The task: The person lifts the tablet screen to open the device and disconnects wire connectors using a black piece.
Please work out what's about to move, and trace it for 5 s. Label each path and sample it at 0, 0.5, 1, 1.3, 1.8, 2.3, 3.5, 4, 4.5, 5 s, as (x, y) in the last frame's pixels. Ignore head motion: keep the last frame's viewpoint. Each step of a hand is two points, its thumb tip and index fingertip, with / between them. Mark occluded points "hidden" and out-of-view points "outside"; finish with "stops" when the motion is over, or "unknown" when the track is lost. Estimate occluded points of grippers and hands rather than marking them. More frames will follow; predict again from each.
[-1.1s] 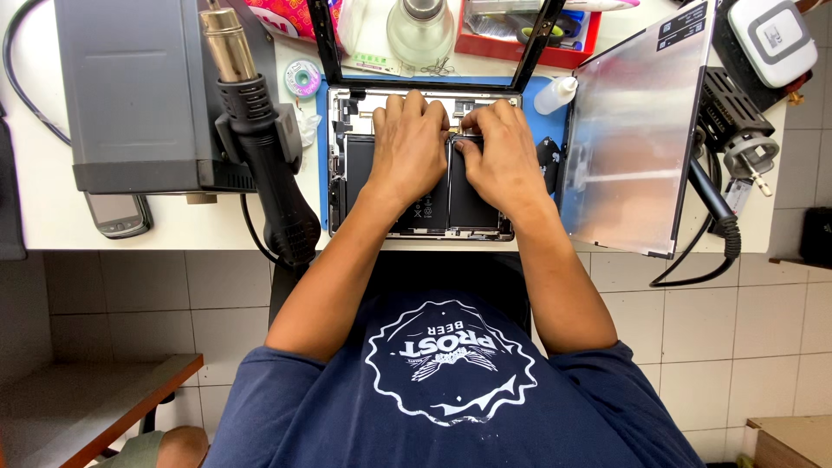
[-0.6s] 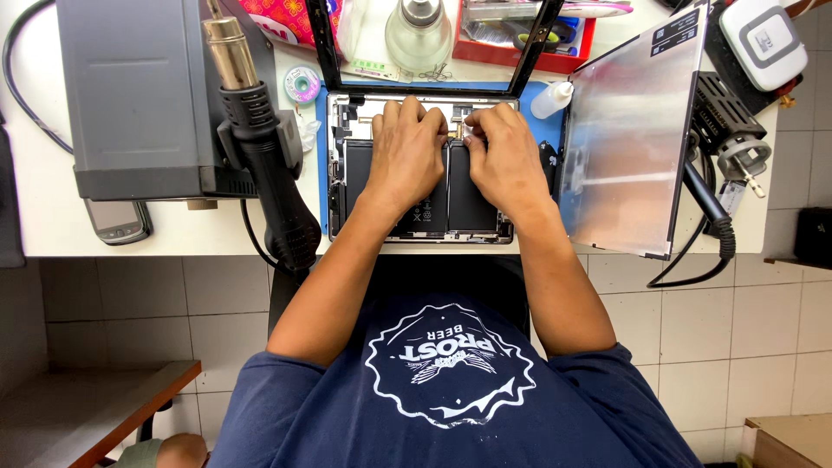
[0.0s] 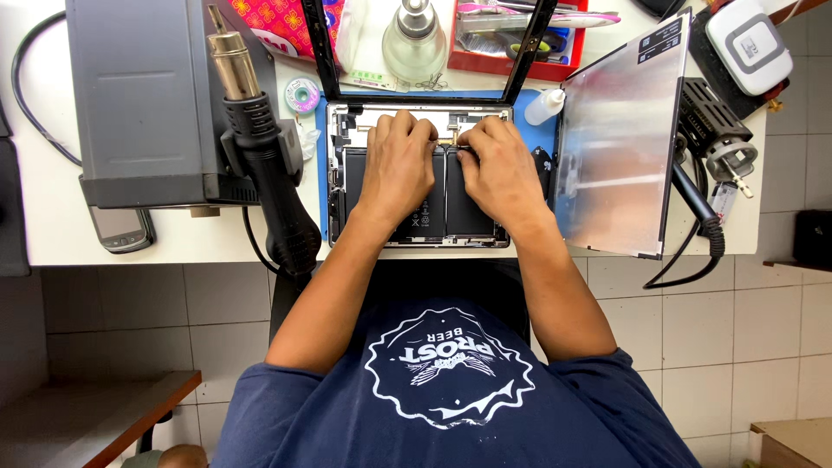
black-framed tablet glass screen: (424, 39) (424, 39) (424, 39) (424, 39) (424, 39) (424, 39) (428, 17) (425, 32) (423, 78) (418, 124)
left hand: (431, 144)/(431, 142) (439, 156)/(435, 151) (437, 160)/(432, 152) (442, 160)/(431, 151) (447, 150)/(433, 147) (455, 145)/(444, 142) (451, 147)/(440, 141) (445, 158)/(438, 149) (446, 173)/(440, 161) (414, 188)/(417, 167)
right hand: (462, 153)/(459, 146) (462, 155)/(460, 146) (451, 171)/(453, 153) (451, 169)/(453, 151) (454, 164)/(456, 150) (457, 163)/(458, 146) outside outside (558, 71)/(552, 61) (536, 148)/(525, 140)

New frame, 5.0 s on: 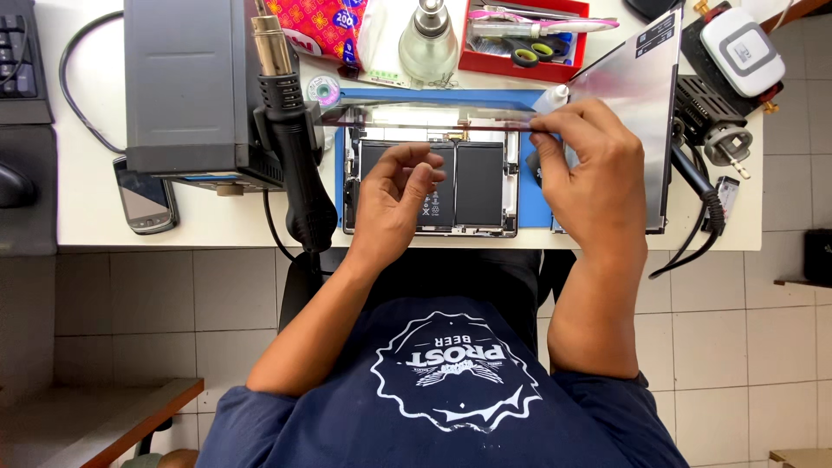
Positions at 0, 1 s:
left hand: (428, 168)/(431, 152) (476, 188)/(472, 134)
right hand: (542, 130)/(533, 122) (525, 168)/(518, 159)

